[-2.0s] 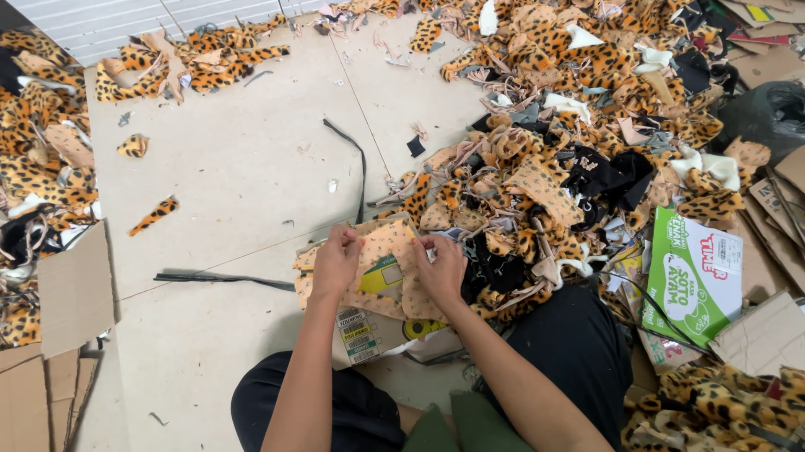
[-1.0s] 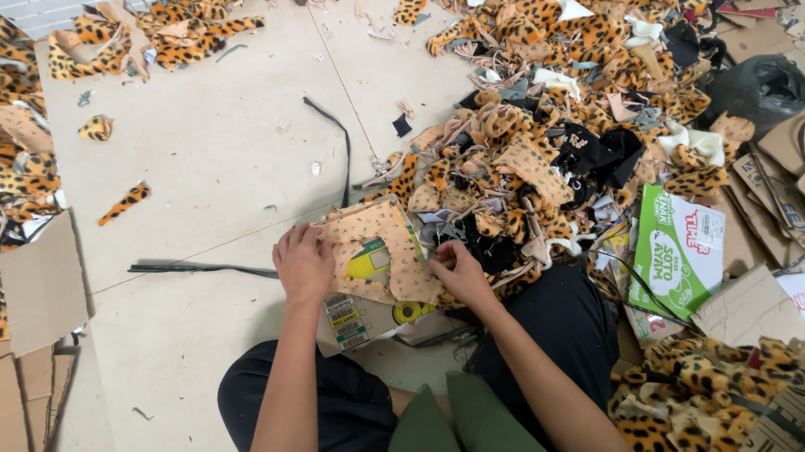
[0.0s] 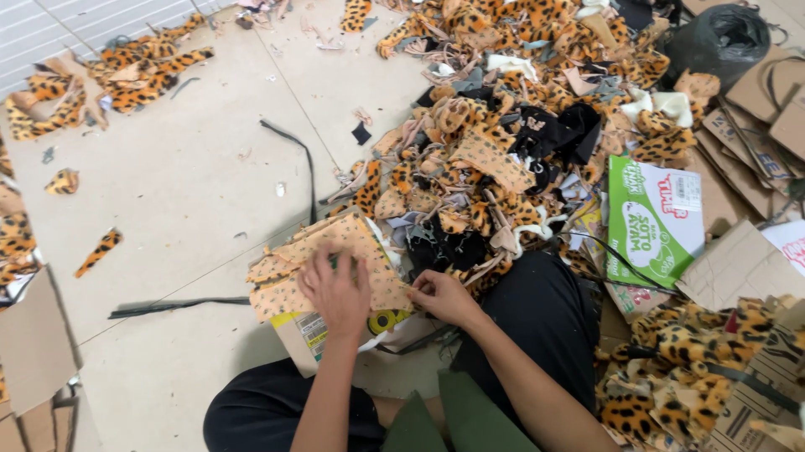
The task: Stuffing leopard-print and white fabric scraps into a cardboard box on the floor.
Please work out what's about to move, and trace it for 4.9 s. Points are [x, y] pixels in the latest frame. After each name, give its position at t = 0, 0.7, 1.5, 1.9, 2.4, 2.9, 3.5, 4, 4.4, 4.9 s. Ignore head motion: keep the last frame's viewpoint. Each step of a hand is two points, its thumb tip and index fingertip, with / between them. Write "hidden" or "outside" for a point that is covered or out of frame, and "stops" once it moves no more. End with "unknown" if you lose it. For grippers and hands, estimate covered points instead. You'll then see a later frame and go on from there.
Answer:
rectangular leopard-print scrap: [494, 163] [494, 163] [494, 163] [488, 167] [428, 231] [343, 298] [349, 269] [338, 274] [339, 274] [324, 281]
small leopard-print scrap: hidden [461, 218] [436, 247] hidden hidden hidden hidden hidden hidden hidden
left hand: [361, 260]/[351, 252] [452, 226]/[453, 218] [432, 248]/[429, 239] [459, 235]/[449, 232] [427, 246]/[443, 248] [312, 295]/[306, 288] [312, 248]/[309, 243] [294, 279]/[295, 276] [321, 281]/[318, 264] [334, 286]/[319, 263]
right hand: [409, 294]/[412, 293] [483, 225]/[481, 209] [487, 203]/[499, 187] [501, 179]/[514, 178] [444, 223]/[443, 221] [370, 292]/[370, 278] [365, 300]/[372, 297] [370, 274]/[373, 270] [339, 302]/[336, 269] [341, 308]/[340, 275]

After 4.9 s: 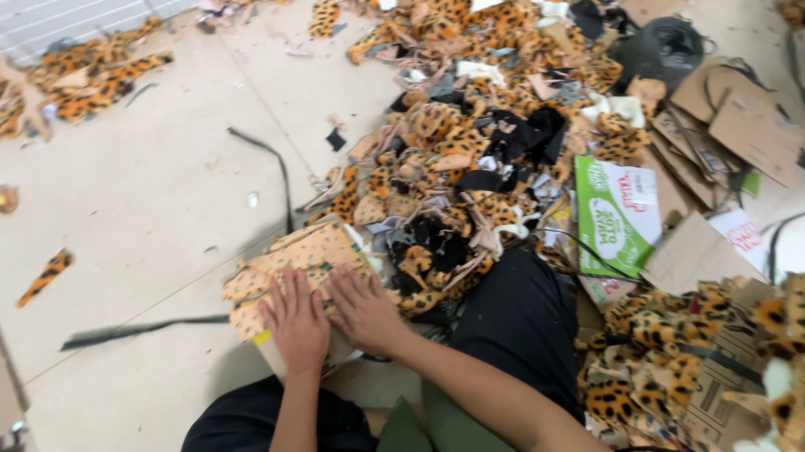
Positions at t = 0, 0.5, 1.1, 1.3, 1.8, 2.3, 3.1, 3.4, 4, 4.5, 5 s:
wide leopard-print scrap: hidden hidden hidden hidden hidden [430, 241] [356, 301] [317, 308] [315, 336] [310, 305] [316, 330]
long leopard-print scrap: hidden hidden [439, 136] [430, 156] [460, 186] stops
left hand: [318, 294]/[301, 271] [381, 265]/[384, 249] [479, 169]/[466, 136] [444, 195]/[444, 191] [475, 243]/[465, 248] [420, 246]/[422, 242] [349, 332]/[350, 325] [282, 353]/[283, 341] [292, 338]/[289, 343] [271, 338]/[276, 342] [266, 350]/[265, 343]
right hand: [326, 317]/[324, 283] [448, 209]/[454, 187] [444, 240]/[441, 225] [458, 215]/[454, 218] [495, 186]/[490, 192] [443, 233]/[449, 210] [373, 284]/[357, 279] [353, 309]/[345, 318] [346, 328]/[340, 335] [352, 306]/[325, 295] [327, 332]/[339, 315]

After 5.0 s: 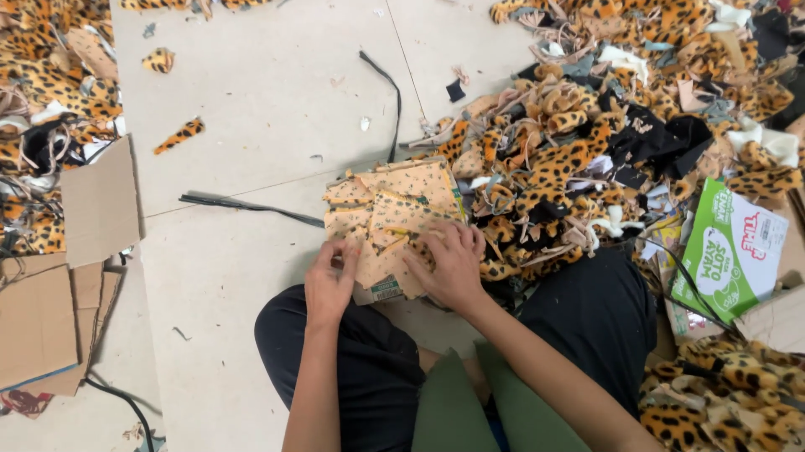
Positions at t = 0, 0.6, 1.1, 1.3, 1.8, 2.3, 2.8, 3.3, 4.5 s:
long leopard-print scrap: [563, 163] [563, 163] [563, 163] [563, 163] [563, 163] [557, 167] [571, 170] [560, 203] [405, 263]
left hand: [348, 251]/[347, 245] [349, 263]/[339, 252] [349, 246]/[345, 240] [372, 254]/[370, 241] [381, 248]/[381, 235] [522, 180]/[517, 173] [558, 172]/[542, 175] [566, 231]/[560, 199] [392, 268]/[371, 260]
right hand: [406, 255]/[421, 244] [405, 250]/[412, 248] [396, 247]/[395, 221] [388, 268]/[383, 233] [497, 201]/[500, 181] [564, 196]/[579, 189] [556, 205]/[602, 166] [584, 198]/[578, 194] [440, 253]/[438, 246]

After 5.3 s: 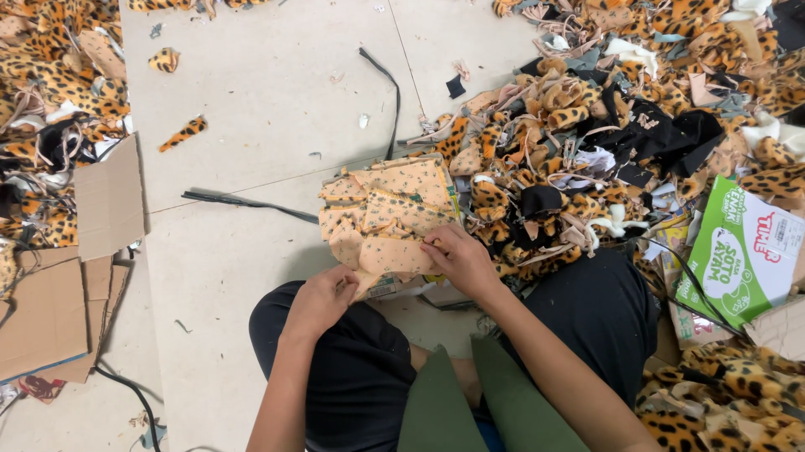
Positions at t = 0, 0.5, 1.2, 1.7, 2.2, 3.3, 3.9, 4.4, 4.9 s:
long leopard-print scrap: [387, 257] [389, 261] [375, 264] [372, 265] [374, 265] [374, 261] [386, 262] stops
left hand: [352, 286]/[355, 283] [355, 291]/[350, 291] [346, 300]/[344, 287] [355, 293]/[352, 288] [361, 273]/[360, 279] [360, 276]/[348, 276] [488, 224]/[485, 216] [494, 190]/[492, 185] [564, 222]/[580, 184]
right hand: [426, 244]/[427, 239] [423, 248]/[427, 231] [364, 248]/[364, 209] [365, 247]/[364, 211] [363, 243]/[364, 209] [364, 249]/[373, 201] [538, 200]/[553, 189] [557, 198]/[581, 178] [635, 208]/[644, 193]

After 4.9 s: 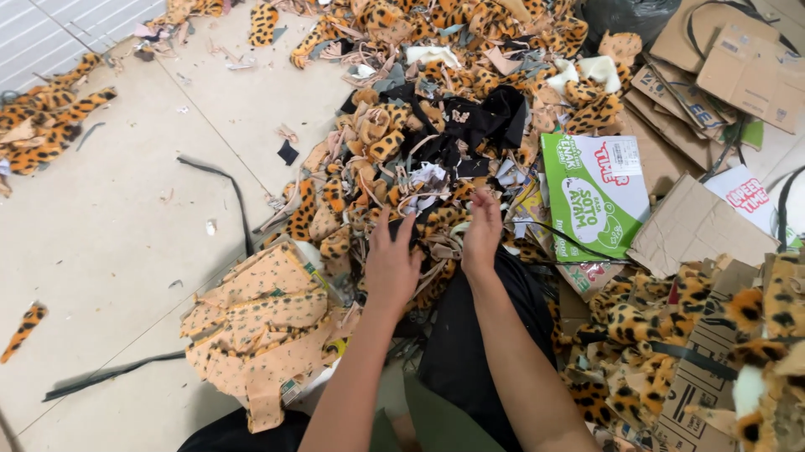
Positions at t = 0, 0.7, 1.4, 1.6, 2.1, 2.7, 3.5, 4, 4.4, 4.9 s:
narrow leopard-print strip: [440, 220] [397, 219] hidden hidden hidden hidden hidden hidden hidden hidden
bunch of mixed fabric scraps: hidden hidden [423, 242] [406, 230] [271, 250] [254, 306] [245, 314] [235, 315] [229, 320] [239, 316]
long black fabric strip: hidden [439, 177] [439, 177] [432, 186] [382, 208] [388, 212] [414, 207] stops
left hand: [415, 252]/[411, 214] [360, 230]/[358, 224] [407, 261]/[409, 233] [387, 249]/[389, 223] [235, 290]/[247, 252] [230, 329]/[214, 305] [254, 340]/[225, 299] [237, 335]/[234, 321] [194, 350]/[184, 340] [204, 338]/[195, 325]
right hand: [474, 208]/[477, 190] [424, 231]/[419, 210] [457, 206]/[446, 189] [460, 202]/[442, 185] [335, 277]/[345, 217] [270, 319]/[271, 309] [244, 318]/[265, 263] [249, 303]/[233, 274] [219, 360]/[200, 324] [226, 359]/[207, 327]

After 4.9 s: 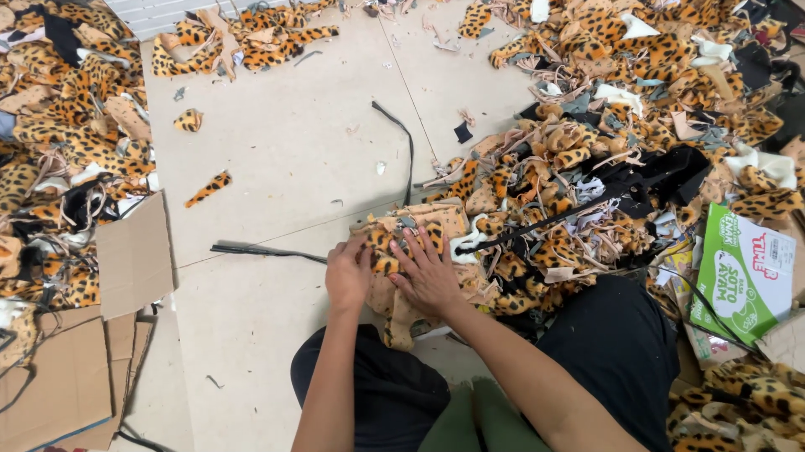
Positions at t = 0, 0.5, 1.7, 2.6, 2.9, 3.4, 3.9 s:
long black fabric strip: [541, 223] [541, 223] [541, 223] [541, 223] [582, 207] [545, 254] [561, 254]
left hand: [369, 252]/[365, 239] [373, 241]/[375, 233] [389, 228]/[378, 225] [529, 225]/[525, 212] [548, 248]/[542, 247] [460, 261]/[460, 252] [470, 261]/[465, 259]
right hand: [388, 276]/[388, 243] [386, 274]/[386, 240] [388, 283]/[390, 246] [555, 241]/[555, 235] [561, 222]/[553, 232] [639, 207]/[638, 216] [497, 253]/[494, 247]

